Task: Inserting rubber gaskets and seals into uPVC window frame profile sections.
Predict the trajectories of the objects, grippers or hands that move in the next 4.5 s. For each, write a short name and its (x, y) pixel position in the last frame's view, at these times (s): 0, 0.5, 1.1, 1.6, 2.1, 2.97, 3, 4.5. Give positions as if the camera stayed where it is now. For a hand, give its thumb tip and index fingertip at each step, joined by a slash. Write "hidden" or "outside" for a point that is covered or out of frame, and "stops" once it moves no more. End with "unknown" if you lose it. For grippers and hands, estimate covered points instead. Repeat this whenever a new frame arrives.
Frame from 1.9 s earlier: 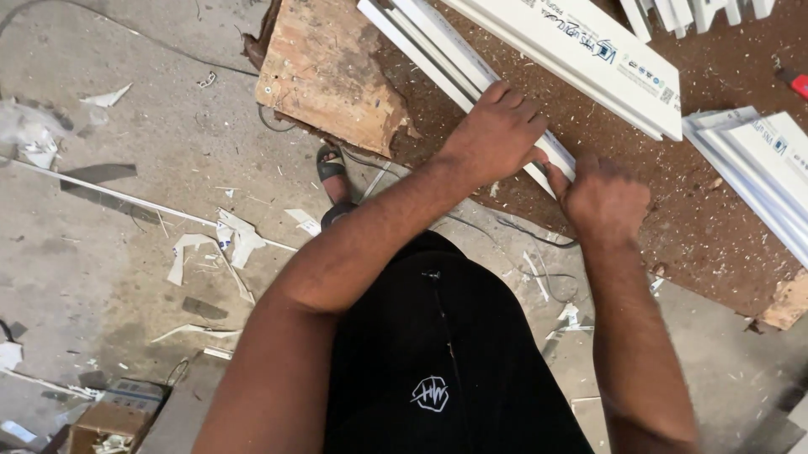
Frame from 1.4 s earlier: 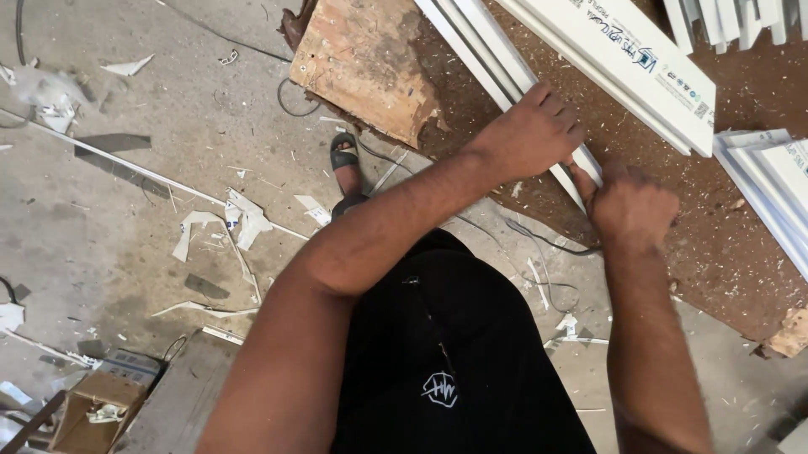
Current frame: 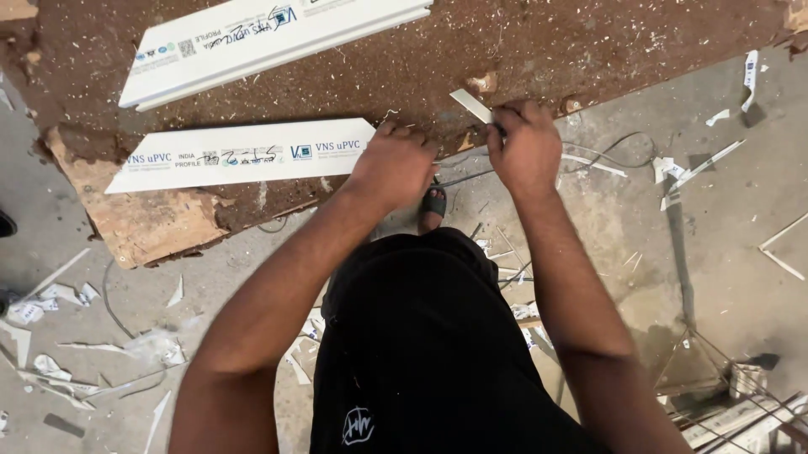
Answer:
white mitred uPVC profile with large VNS lettering: (246, 155) (250, 167) (296, 163) (321, 154) (338, 159) (344, 163) (344, 164) (263, 173)
long grey rubber gasket strip: (555, 154) (559, 128) (561, 137) (551, 138) (556, 136) (558, 138) (557, 138) (346, 240)
flat metal blade: (473, 107) (504, 163) hidden hidden (421, 193) (421, 192) (421, 192) (524, 111)
left hand: (433, 169)/(429, 148) (442, 161)/(451, 143) (453, 167)/(459, 147) (456, 167)/(458, 153) (459, 174)/(458, 163) (456, 167)/(455, 156) (456, 167)/(455, 156) (228, 244)/(231, 244)
right hand: (492, 131)/(496, 115) (509, 173)/(518, 175) (456, 199)/(456, 188) (449, 202)/(451, 188) (444, 199)/(448, 190) (445, 201)/(449, 188) (445, 201)/(449, 188) (406, 201)/(404, 182)

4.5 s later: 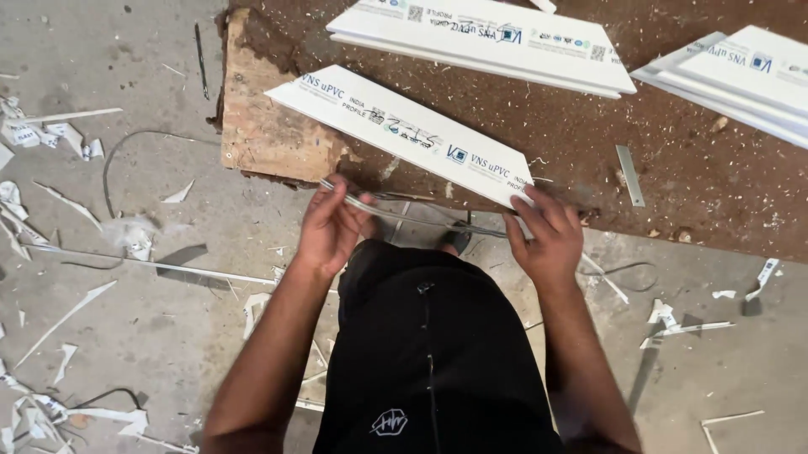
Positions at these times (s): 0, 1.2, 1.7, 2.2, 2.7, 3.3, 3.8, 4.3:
white mitred uPVC profile with large VNS lettering: (404, 134) (360, 123) (354, 117) outside outside outside hidden hidden
white mitred uPVC profile with QR codes: (482, 40) (482, 40) (482, 40) (482, 40) (482, 40) (388, 111) (400, 102) (400, 102)
long grey rubber gasket strip: (448, 226) (413, 227) (423, 224) (426, 230) (427, 226) (434, 220) (570, 224) (603, 222)
left hand: (342, 183)/(343, 184) (258, 85)/(261, 67) (264, 86)/(258, 60) (254, 83)/(255, 57) (273, 91)/(284, 72) (269, 100)/(279, 87) (514, 205)/(533, 173) (477, 218)/(484, 195)
right hand: (510, 214)/(520, 197) (478, 186)/(487, 162) (447, 197)/(435, 122) outside (477, 21)/outside (422, 161)/(433, 100) (489, 240)/(499, 231) (548, 221)/(548, 203)

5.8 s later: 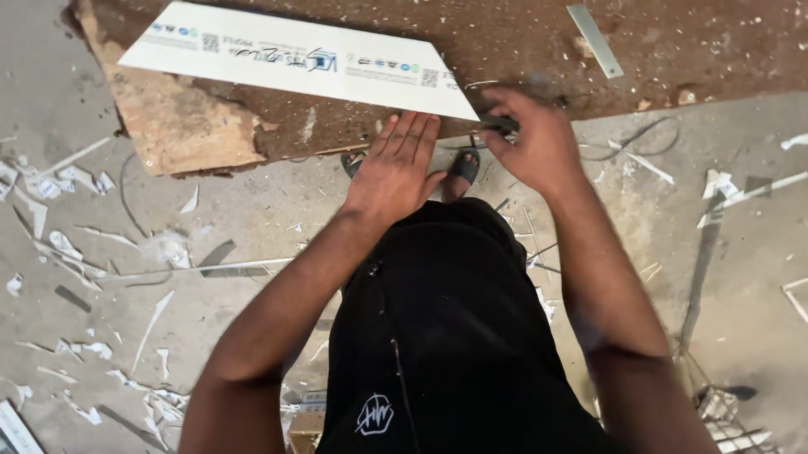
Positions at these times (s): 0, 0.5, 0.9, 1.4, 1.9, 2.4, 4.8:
white mitred uPVC profile with QR codes: (303, 61) (303, 61) (269, 87) (261, 77) (304, 86) (299, 82) hidden
long grey rubber gasket strip: (593, 149) (461, 161) (461, 161) (461, 161) (461, 161) (461, 161) hidden
left hand: (441, 175)/(431, 120) (330, 149)/(268, 98) (333, 154)/(265, 101) (340, 152)/(277, 100) (317, 147)/(246, 101) (298, 139)/(216, 97) unknown
right hand: (482, 137)/(486, 94) (462, 160)/(479, 89) (409, 137)/(416, 59) (408, 137)/(405, 53) (444, 140)/(437, 55) (442, 145)/(441, 51) unknown

